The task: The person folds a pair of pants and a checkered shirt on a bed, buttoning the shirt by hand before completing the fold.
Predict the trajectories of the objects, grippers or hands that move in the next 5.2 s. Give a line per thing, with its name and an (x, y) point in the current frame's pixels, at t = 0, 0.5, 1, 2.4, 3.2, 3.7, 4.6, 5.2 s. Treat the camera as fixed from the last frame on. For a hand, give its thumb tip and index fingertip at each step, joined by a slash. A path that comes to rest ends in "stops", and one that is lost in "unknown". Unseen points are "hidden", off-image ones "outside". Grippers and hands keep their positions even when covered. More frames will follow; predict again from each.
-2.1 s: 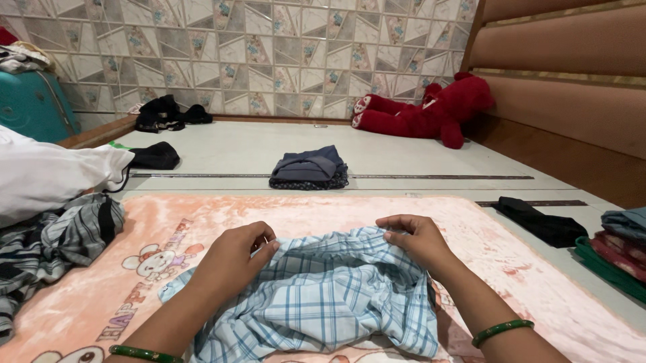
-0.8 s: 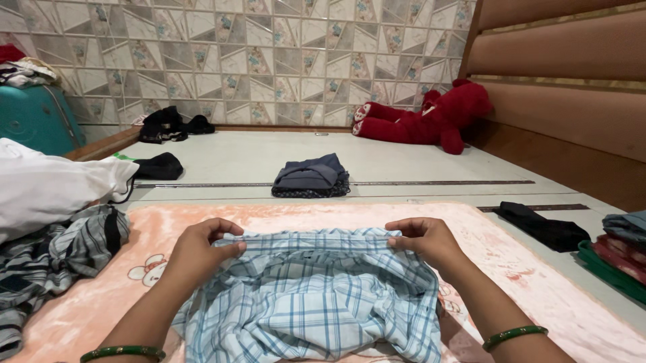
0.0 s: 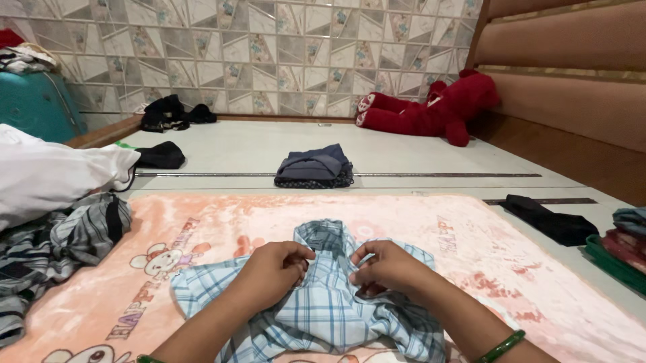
left hand: (304, 268)/(311, 260) (303, 281)/(308, 266) (299, 279)/(307, 267) (323, 269)/(319, 264) (323, 274)/(320, 269) (323, 278)/(320, 273) (321, 281)/(320, 276) (319, 298)/(320, 286)
right hand: (353, 280)/(355, 267) (359, 279)/(361, 263) (360, 283)/(361, 263) (333, 274)/(348, 256) (338, 278)/(347, 253) (335, 282)/(342, 258) (332, 286)/(339, 259) (332, 293)/(339, 272)

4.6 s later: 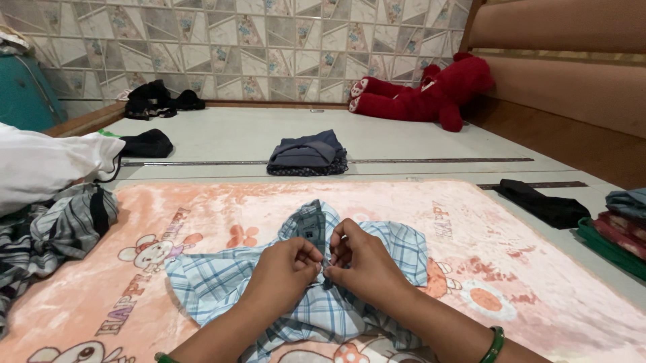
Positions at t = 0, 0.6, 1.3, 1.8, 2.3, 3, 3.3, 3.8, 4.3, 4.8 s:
left hand: (317, 268)/(316, 262) (315, 284)/(316, 273) (317, 271)/(313, 264) (315, 273)/(305, 277) (317, 270)/(312, 281) (313, 265)/(307, 283) (315, 258)/(306, 277) (317, 271)/(307, 280) (318, 272)/(303, 275) (312, 268)/(304, 269)
right hand: (328, 273)/(334, 245) (327, 279)/(334, 258) (325, 271)/(335, 252) (327, 270)/(333, 255) (325, 280)/(330, 257) (316, 274)/(329, 256) (326, 259)/(341, 246) (321, 274)/(332, 253) (320, 276)/(330, 254) (324, 265)/(332, 246)

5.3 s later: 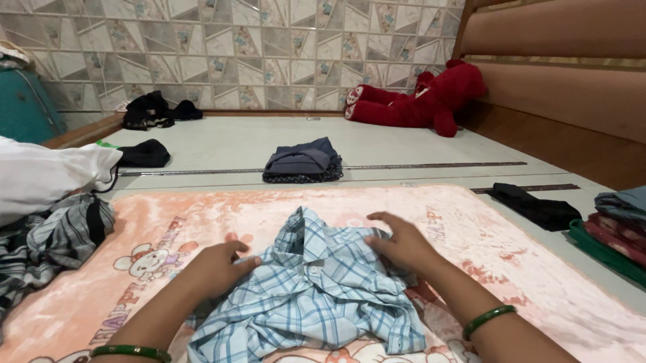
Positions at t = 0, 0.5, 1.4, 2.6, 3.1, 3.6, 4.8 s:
light blue checkered shirt: (311, 292) (307, 268) (289, 139) (287, 275) (292, 281) (290, 311) (314, 292)
left hand: (261, 262)/(244, 250) (228, 204)/(224, 209) outside (230, 332)/(190, 326) (251, 317)/(261, 321) outside outside/(316, 353)
right hand: (369, 242)/(371, 221) (382, 206)/(386, 203) (471, 18)/outside (388, 311)/(397, 271) (399, 299)/(402, 297) (480, 356)/(464, 289) (430, 315)/(433, 317)

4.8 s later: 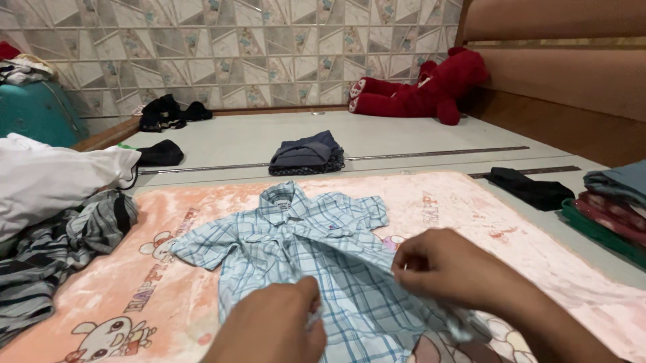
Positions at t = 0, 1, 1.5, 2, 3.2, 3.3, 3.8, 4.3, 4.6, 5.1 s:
light blue checkered shirt: (303, 262) (297, 252) (294, 252) (301, 249) (301, 250) stops
left hand: (308, 330)/(305, 311) (287, 228)/(285, 226) (286, 235)/(287, 238) (293, 228)/(290, 231) (293, 226)/(293, 226) (294, 227)/(293, 227) (296, 234)/(295, 234) stops
right hand: (401, 279)/(405, 282) (299, 236)/(306, 227) (305, 246)/(312, 241) (306, 213)/(312, 222) (310, 225)/(314, 229) (312, 226)/(315, 228) (308, 232)/(307, 229) (305, 230)/(310, 227) (305, 233)/(310, 227) (309, 234)/(308, 231)

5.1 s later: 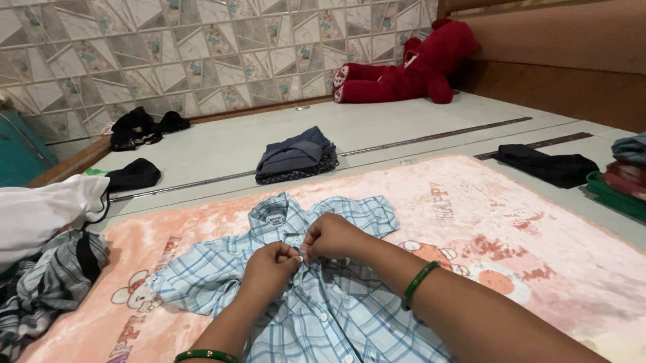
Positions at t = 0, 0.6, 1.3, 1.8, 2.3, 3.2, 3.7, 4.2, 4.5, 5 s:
light blue checkered shirt: (308, 282) (309, 280) (307, 282) (307, 282) (307, 282) (301, 281) (296, 279) (297, 279) (296, 277) (299, 287)
left hand: (298, 260)/(296, 261) (296, 259)/(295, 260) (293, 255)/(293, 259) (291, 256)/(291, 254) (293, 257)/(291, 252) (293, 231)/(284, 214) (293, 225)/(283, 214) (290, 234)/(280, 227) (285, 233)/(281, 213) (281, 289)/(284, 285)
right hand: (310, 259)/(309, 255) (304, 256)/(307, 258) (304, 265)/(308, 257) (302, 265)/(305, 253) (303, 262)/(306, 255) (310, 271)/(313, 261) (315, 292)/(313, 273) (314, 292)/(311, 273) (313, 291)/(310, 274) (314, 290)/(318, 286)

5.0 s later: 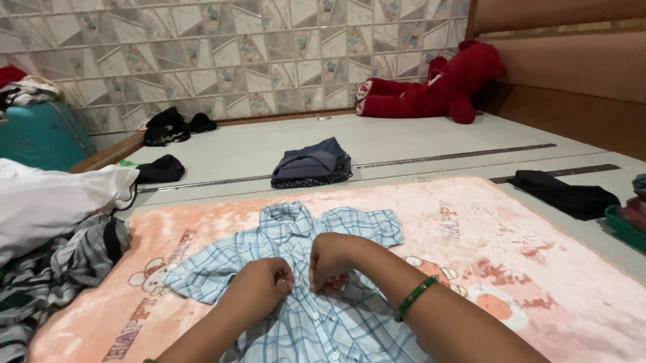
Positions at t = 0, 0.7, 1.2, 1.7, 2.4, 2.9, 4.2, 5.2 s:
light blue checkered shirt: (301, 286) (298, 287) (298, 288) (302, 287) (308, 289) (309, 290) (310, 299) (313, 302)
left hand: (285, 286)/(288, 282) (293, 285)/(289, 286) (288, 289)/(295, 288) (298, 292)/(298, 288) (301, 289)/(300, 286) (304, 287)/(303, 285) (303, 286)/(303, 296) (306, 289)/(298, 290)

